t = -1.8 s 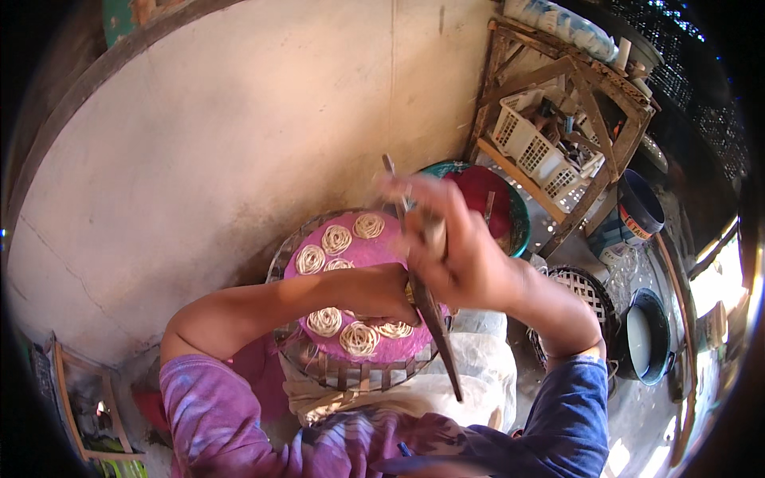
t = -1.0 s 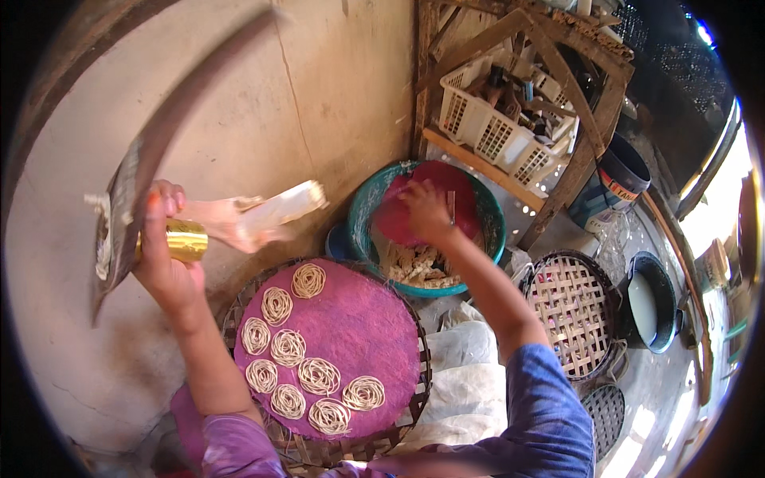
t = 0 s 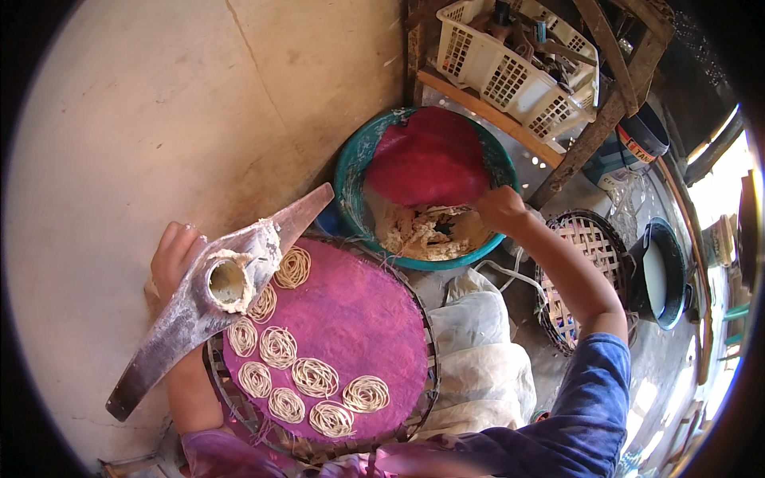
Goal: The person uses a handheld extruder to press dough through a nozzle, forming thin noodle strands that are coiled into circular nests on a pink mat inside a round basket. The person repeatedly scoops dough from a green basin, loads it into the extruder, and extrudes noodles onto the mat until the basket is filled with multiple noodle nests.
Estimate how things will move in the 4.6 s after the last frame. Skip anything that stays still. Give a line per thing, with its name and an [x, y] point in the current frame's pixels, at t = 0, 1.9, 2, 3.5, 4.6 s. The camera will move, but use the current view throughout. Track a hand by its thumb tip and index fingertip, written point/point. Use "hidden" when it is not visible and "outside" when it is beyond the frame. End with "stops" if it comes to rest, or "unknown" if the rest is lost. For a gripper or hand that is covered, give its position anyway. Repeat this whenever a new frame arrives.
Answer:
dark extruder body with brass nozzle: [227, 281] [181, 289] [181, 286] [327, 154] [267, 161]
light wooden extruder plunger: hidden hidden hidden [202, 270] [185, 295]
dough-covered spatula: [454, 210] hidden hidden [548, 212] [366, 231]
left hand: [211, 252]/[195, 257] [208, 276]/[187, 264] [205, 272]/[187, 261] [375, 164]/[359, 143] [271, 163]/[272, 152]
right hand: [489, 216]/[485, 211] [574, 440]/[570, 456] [588, 431]/[591, 444] [585, 207]/[567, 163] [409, 288]/[392, 250]

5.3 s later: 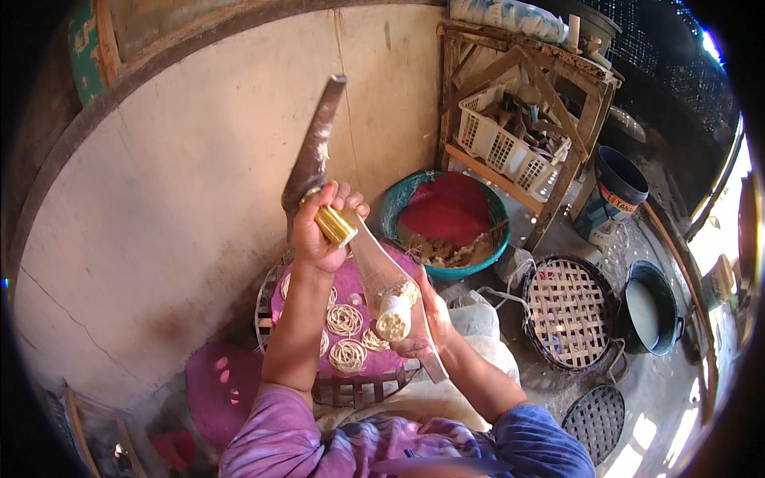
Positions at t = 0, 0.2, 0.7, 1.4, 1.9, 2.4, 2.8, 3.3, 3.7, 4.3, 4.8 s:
dark extruder body with brass nozzle: [308, 185] [320, 257] [389, 347] [427, 280] [421, 285] [432, 293] [439, 293] [401, 289] [378, 277] [389, 284] [401, 271]
light wooden extruder plunger: [392, 293] [468, 273] [409, 316] [455, 244] [434, 255] [441, 264] [440, 261] [409, 253] [380, 252] [388, 253] [394, 244]
left hand: [326, 189]/[328, 199] [352, 259]/[344, 241] [410, 368]/[418, 350] [356, 183]/[396, 177] [333, 201]/[357, 197] [351, 211]/[370, 212] [343, 219]/[355, 217] [293, 191]/[313, 195] [287, 213]/[314, 209] [294, 211]/[313, 210] [290, 224]/[303, 222]
right hand: [430, 262]/[373, 297] [489, 265]/[437, 275] [424, 365]/[426, 297] [506, 259]/[467, 304] [474, 269]/[473, 297] [490, 275]/[474, 305] [465, 292]/[435, 310] [447, 270]/[424, 280] [400, 259]/[412, 277] [408, 259]/[425, 286] [418, 260]/[394, 287]

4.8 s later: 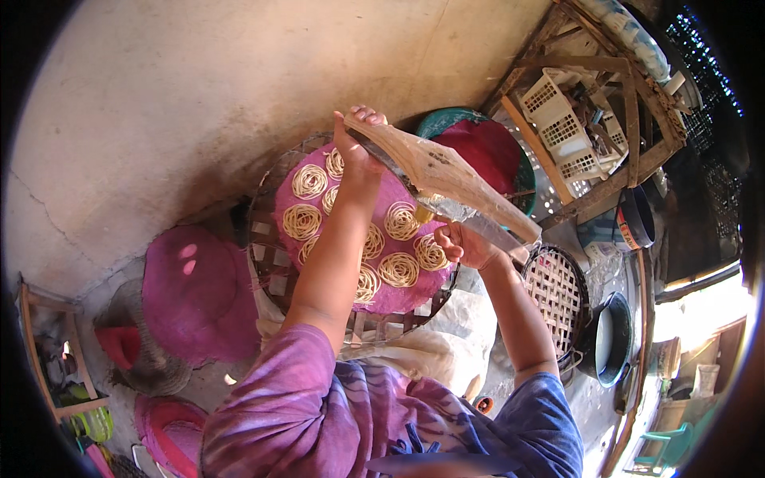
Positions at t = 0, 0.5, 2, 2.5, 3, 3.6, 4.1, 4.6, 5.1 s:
dark extruder body with brass nozzle: [442, 206] [447, 184] [466, 190] [403, 171] [389, 158] [405, 181] [417, 172] [428, 164] [440, 175]
light wooden extruder plunger: [445, 173] [467, 165] [473, 164] [407, 148] [397, 130] [405, 150] [402, 128] [440, 141] [450, 148]
left hand: [331, 107]/[350, 111] [355, 71]/[393, 82] [368, 92]/[385, 103] [313, 83]/[337, 87] [300, 69]/[323, 75] [304, 100]/[318, 108] [304, 61]/[317, 76] [347, 78]/[376, 83] [361, 86]/[383, 94]
right hand: [461, 200]/[423, 218] [511, 181]/[476, 209] [468, 208]/[454, 202] [443, 155]/[433, 198] [437, 145]/[443, 191] [435, 160]/[394, 183] [460, 148]/[431, 167] [476, 148]/[477, 195] [491, 158]/[482, 194]

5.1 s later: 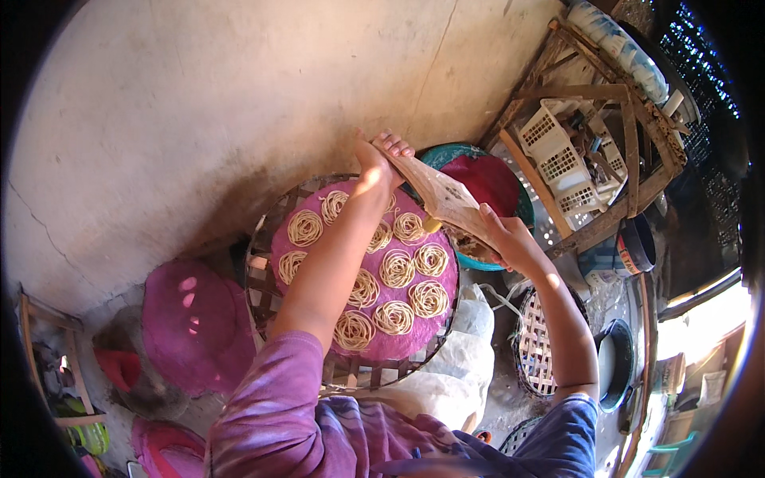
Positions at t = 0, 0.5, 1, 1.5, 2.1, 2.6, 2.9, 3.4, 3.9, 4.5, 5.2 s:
dark extruder body with brass nozzle: [435, 222] [432, 217] [314, 272] [176, 332] [216, 331] [212, 339] stops
light wooden extruder plunger: [446, 195] [437, 192] [281, 165] [189, 336] [226, 322] [223, 334] stops
left hand: [356, 128]/[379, 138] [346, 135]/[357, 140] [98, 105]/[127, 132] [157, 254]/[175, 288] [213, 271]/[215, 278] [193, 282]/[194, 279] [194, 265]/[198, 262] [220, 244]/[224, 239] [211, 254]/[214, 248] [253, 274]/[251, 266] [264, 278]/[258, 273]
right hand: [487, 204]/[479, 239] [466, 204]/[429, 224] [437, 225]/[413, 203] [433, 220]/[415, 209] [445, 257]/[429, 245] [440, 246]/[428, 236] [482, 260]/[474, 246] [519, 275]/[487, 272] [510, 287]/[487, 268] [461, 290]/[461, 282] [450, 292]/[456, 286]

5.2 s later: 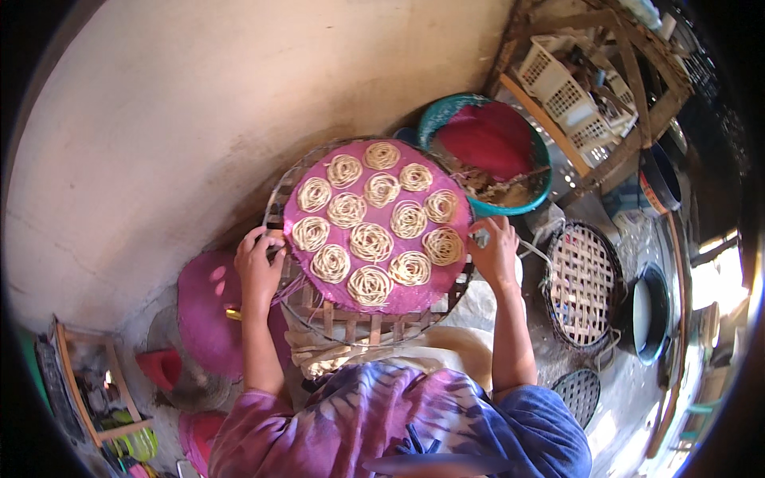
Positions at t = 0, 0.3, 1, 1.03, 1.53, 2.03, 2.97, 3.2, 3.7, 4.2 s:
pink mat with noodle nests: [377, 225] [376, 225] [382, 224] [382, 224] [378, 225] [483, 231] [576, 288] [583, 287] stops
small reddish-brown cup: [522, 395] [522, 395] [522, 395] [522, 395] [522, 395] [522, 395] [522, 395] [522, 395] [521, 395] [566, 306]
left hand: [282, 251]/[276, 246] [288, 251]/[279, 249] [291, 225]/[291, 218] [293, 224]/[292, 217] [284, 222]/[281, 217] [391, 162]/[386, 158] [552, 245]/[551, 244] [556, 251]/[558, 246] [480, 211]/[487, 204] [469, 212]/[464, 213]
right hand: [468, 240]/[474, 232] [465, 241]/[474, 235] [472, 235]/[474, 230] [473, 235]/[474, 230] [470, 236]/[472, 229] [566, 250]/[569, 247] [603, 323]/[604, 326] [604, 328]/[605, 326] [516, 396]/[516, 389] [565, 312]/[565, 308]

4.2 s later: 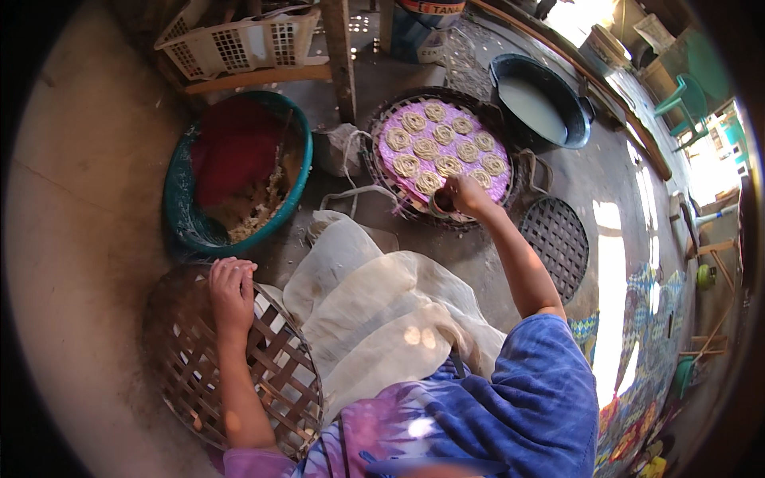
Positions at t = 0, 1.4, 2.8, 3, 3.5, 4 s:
round brown woven bamboo tray: [233, 361] [231, 347] [238, 344] [247, 331] [253, 330] [253, 330]
small reddish-brown cup: [443, 201] [486, 124] stops
white sack cloth: [382, 323] [382, 323] [371, 314] [376, 307] [387, 336] [406, 321]
left hand: [249, 270]/[251, 269] [247, 276]/[252, 277] [216, 430]/[222, 416] [240, 423]/[247, 409] [335, 439]/[339, 436] [272, 442]/[272, 439]
right hand: [453, 196]/[450, 192] [495, 129]/[496, 131] [409, 251]/[410, 246] [364, 218]/[372, 213] [350, 180]/[355, 180] [341, 181]/[352, 181]

